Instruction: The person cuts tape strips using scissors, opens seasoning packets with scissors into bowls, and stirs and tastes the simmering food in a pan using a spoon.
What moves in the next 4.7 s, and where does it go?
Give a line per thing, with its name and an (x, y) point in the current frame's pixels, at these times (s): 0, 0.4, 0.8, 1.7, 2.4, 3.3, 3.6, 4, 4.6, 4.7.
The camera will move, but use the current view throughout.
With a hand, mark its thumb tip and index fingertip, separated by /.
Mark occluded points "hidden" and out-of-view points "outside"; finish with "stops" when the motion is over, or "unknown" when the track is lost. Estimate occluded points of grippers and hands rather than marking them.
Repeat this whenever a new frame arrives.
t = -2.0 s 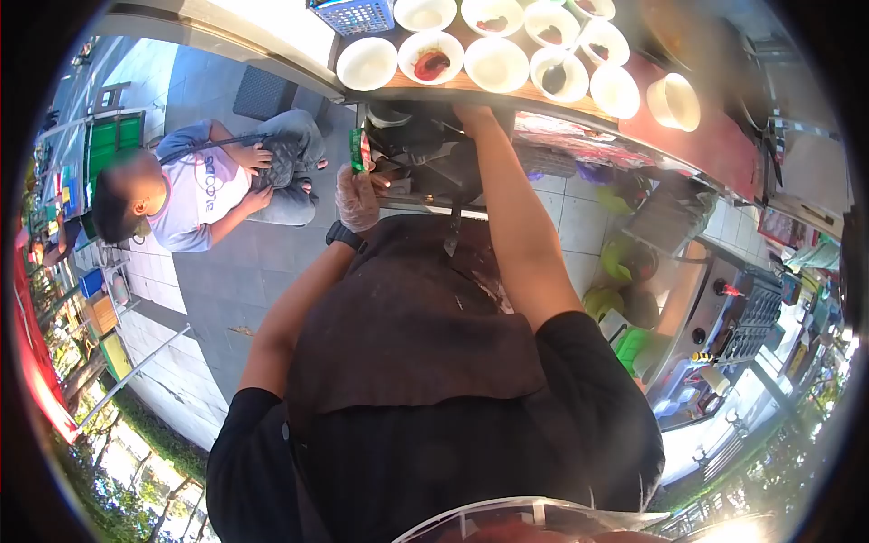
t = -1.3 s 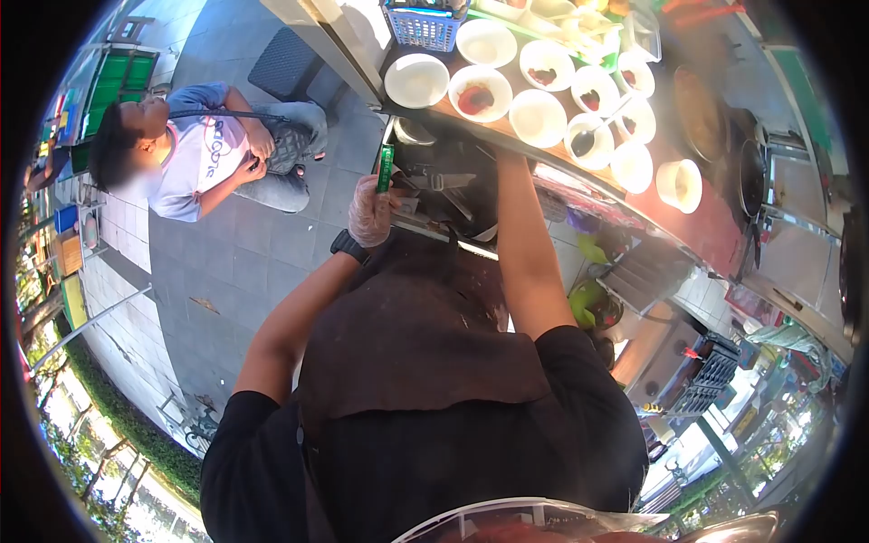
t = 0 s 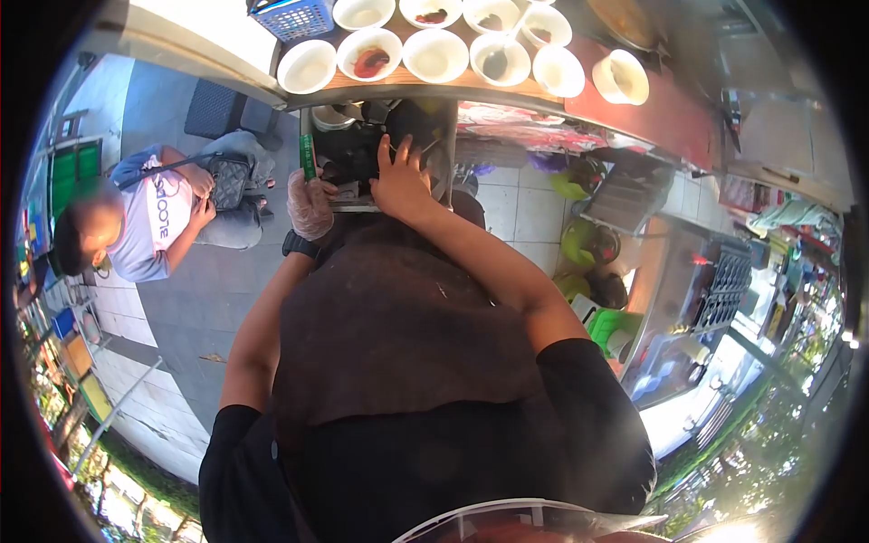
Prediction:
green tape roll with red core: (308, 157) (303, 158) (296, 160) (278, 161) (276, 161) (276, 160) stops
green tape roll: hidden hidden hidden hidden hidden hidden hidden (317, 125) (404, 185) (400, 191)
left hand: (314, 180)/(315, 170) (311, 180)/(311, 171) (301, 180)/(303, 170) (286, 180)/(289, 170) (286, 177)/(289, 170) (287, 177)/(290, 170) stops
right hand: (374, 182)/(390, 137) (386, 167)/(396, 123) (320, 140)/(324, 119) (348, 163)/(325, 139) (329, 161)/(325, 139) (319, 159)/(327, 141) (315, 162)/(321, 146) (329, 128)/(336, 121) (358, 153)/(357, 172) (356, 173)/(361, 187)

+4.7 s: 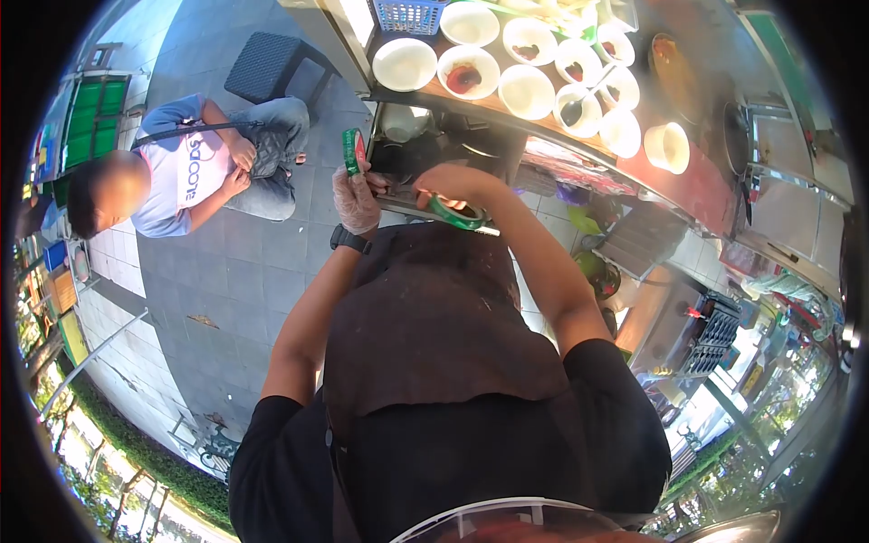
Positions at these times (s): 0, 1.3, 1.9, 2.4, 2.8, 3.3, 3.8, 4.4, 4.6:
green tape roll with red core: (353, 153) (370, 118) (430, 144) (476, 134) (556, 127) (714, 100) outside outside outside
green tape roll: (458, 212) hidden (536, 245) (517, 257) (622, 252) (731, 156) hidden hidden hidden
metal drawer: (445, 163) (443, 143) (464, 134) (464, 134) (464, 134) hidden hidden hidden hidden
left hand: (361, 174)/(365, 166) (381, 142)/(370, 133) (432, 165)/(426, 160) (465, 153)/(466, 146) (538, 162)/(542, 152) (677, 116)/(695, 112) outside outside outside
right hand: (420, 185)/(419, 199) (474, 148)/(463, 139) (490, 242)/(479, 224) (509, 231)/(511, 188) (613, 228)/(629, 177) (742, 131)/(752, 115) unknown

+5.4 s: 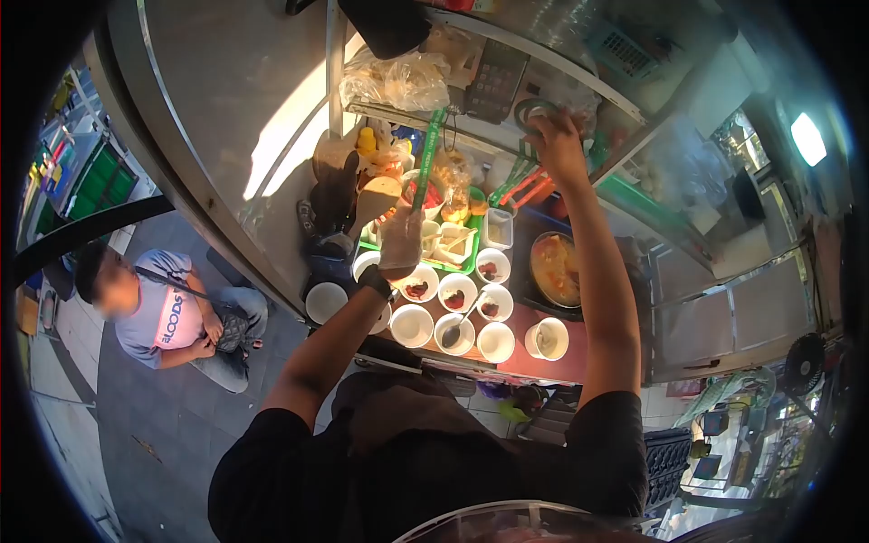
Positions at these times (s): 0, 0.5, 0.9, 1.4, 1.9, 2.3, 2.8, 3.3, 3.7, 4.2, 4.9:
black-handled scissors: hidden hidden (309, 233) (466, 254) (452, 168) (451, 154) (468, 225) (506, 228) (493, 199) (461, 135) (464, 223)
right hand: (530, 135)/(534, 119) (351, 292)/(346, 278) (330, 243)/(318, 232) (468, 206)/(462, 221) (457, 142)/(456, 144) (459, 129)/(456, 130) (487, 202)/(479, 198) (512, 248)/(488, 218) (499, 212)/(494, 181) (441, 137)/(461, 122) (469, 229)/(470, 201)

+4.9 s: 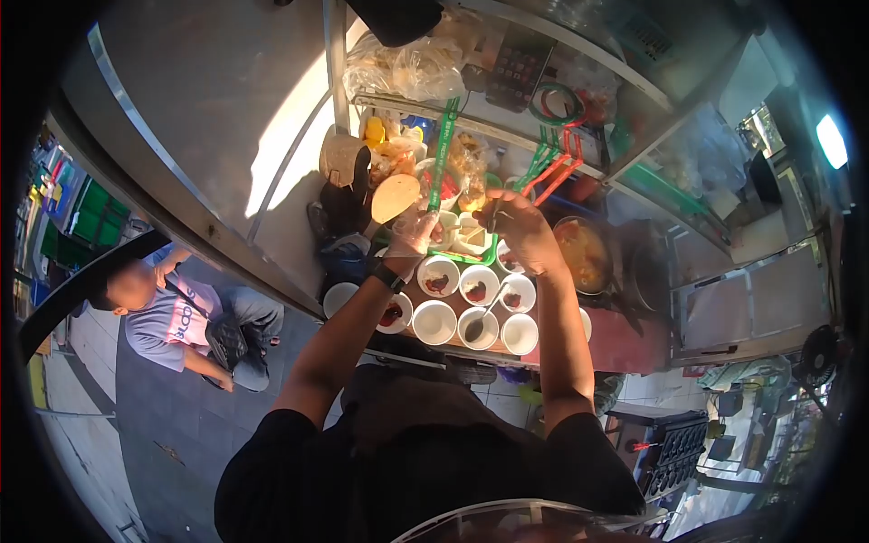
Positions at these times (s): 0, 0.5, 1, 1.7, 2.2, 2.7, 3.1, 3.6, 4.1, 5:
green tape roll with red core: (432, 208) (430, 209) (430, 210) (450, 211) (471, 156) (465, 139) (461, 179) (447, 204) (448, 205) (466, 212)
black-handled scissors: (486, 217) (466, 215) (466, 210) (469, 183) (477, 88) (463, 79) (459, 80) (487, 212) (472, 208) (489, 141)
left hand: (436, 217)/(435, 203) (433, 216)/(434, 196) (433, 214)/(436, 200) (448, 224)/(448, 202) (477, 178)/(457, 142) (476, 163)/(449, 114) (471, 196)/(451, 156) (451, 212)/(449, 195) (448, 211)/(452, 198) (466, 228)/(458, 195)
right hand: (492, 223)/(491, 193) (474, 231)/(468, 209) (471, 221)/(464, 203) (476, 212)/(471, 176) (489, 110)/(485, 81) (480, 97)/(473, 70) (486, 99)/(476, 75) (491, 234)/(501, 221) (477, 232)/(485, 219) (494, 159)/(490, 132)

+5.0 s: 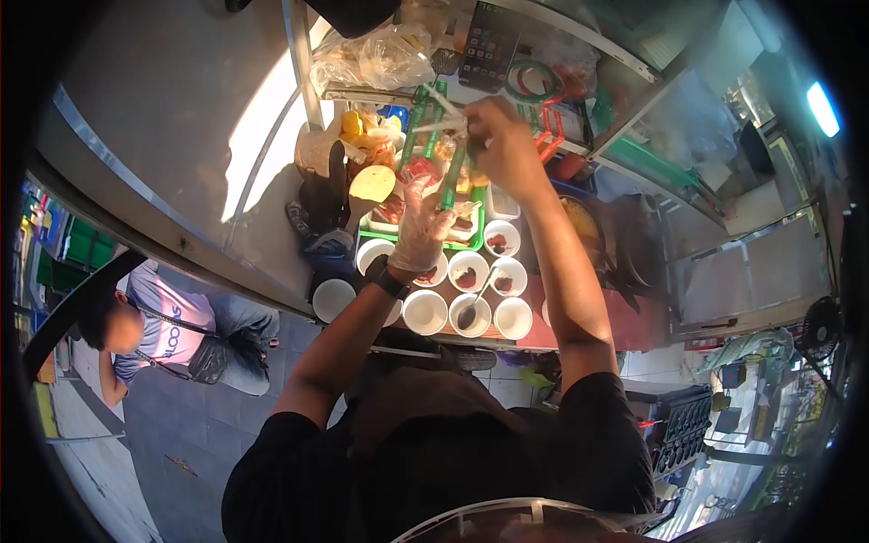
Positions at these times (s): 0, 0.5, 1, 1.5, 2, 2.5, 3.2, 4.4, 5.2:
green tape roll with red core: (447, 198) (455, 180) (444, 194) (443, 201) (447, 209) (461, 200) (462, 195) (459, 217) (548, 98)
green tape roll: (535, 81) (535, 81) (535, 81) (535, 81) (535, 81) (535, 81) (535, 81) (539, 82) (641, 239)
black-handled scissors: (463, 124) (457, 74) (482, 202) (470, 196) (468, 189) (478, 90) (518, 204) (531, 115) (654, 285)
left hand: (447, 215)/(438, 182) (465, 188)/(451, 166) (446, 198)/(441, 186) (444, 196)/(443, 186) (443, 218)/(445, 201) (469, 214)/(456, 185) (468, 207)/(462, 190) (462, 225)/(466, 214) (570, 124)/(579, 95)
right hand: (470, 142)/(463, 115) (468, 83)/(459, 63) (484, 222)/(497, 206) (471, 223)/(483, 205) (468, 219)/(470, 196) (489, 109)/(482, 88) (520, 189)/(525, 172) (551, 131)/(540, 112) (652, 284)/(660, 275)

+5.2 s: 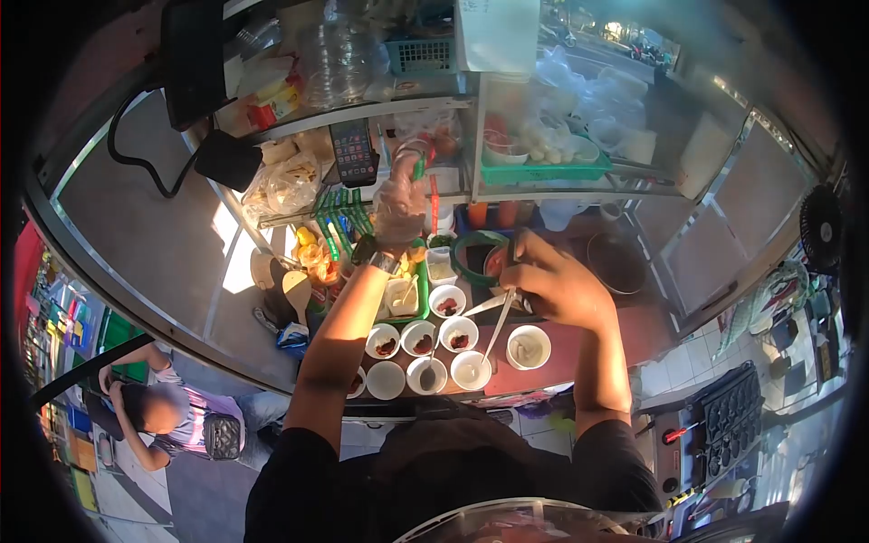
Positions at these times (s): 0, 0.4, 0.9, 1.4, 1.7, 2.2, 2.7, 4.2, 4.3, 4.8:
green tape roll with red core: (417, 167) (417, 152) (401, 157) stops
green tape roll: (482, 257) (531, 287) (470, 307) (447, 347) (440, 345) (426, 348) (392, 349) (417, 359) (424, 360) (458, 353)
black-handled scissors: (511, 295) (540, 334) (537, 289) (470, 336) (471, 344) (485, 332) (443, 329) (463, 359) (469, 363) (504, 349)
left hand: (420, 184)/(413, 157) (428, 162)/(418, 143) (458, 280)/(466, 273) (437, 319)/(444, 302) (431, 315)/(434, 298) (413, 317)/(421, 299) (376, 321)/(388, 304) (394, 337)/(393, 307) (402, 337)/(399, 308) (435, 331)/(428, 301)
right hand: (519, 295)/(502, 283) (550, 334)/(539, 323) (509, 315)/(517, 283) (461, 357)/(464, 325) (457, 350)/(467, 324) (451, 350)/(463, 332) (414, 341)/(418, 325) (430, 366)/(442, 349) (437, 369)/(454, 358) (469, 360)/(481, 338)

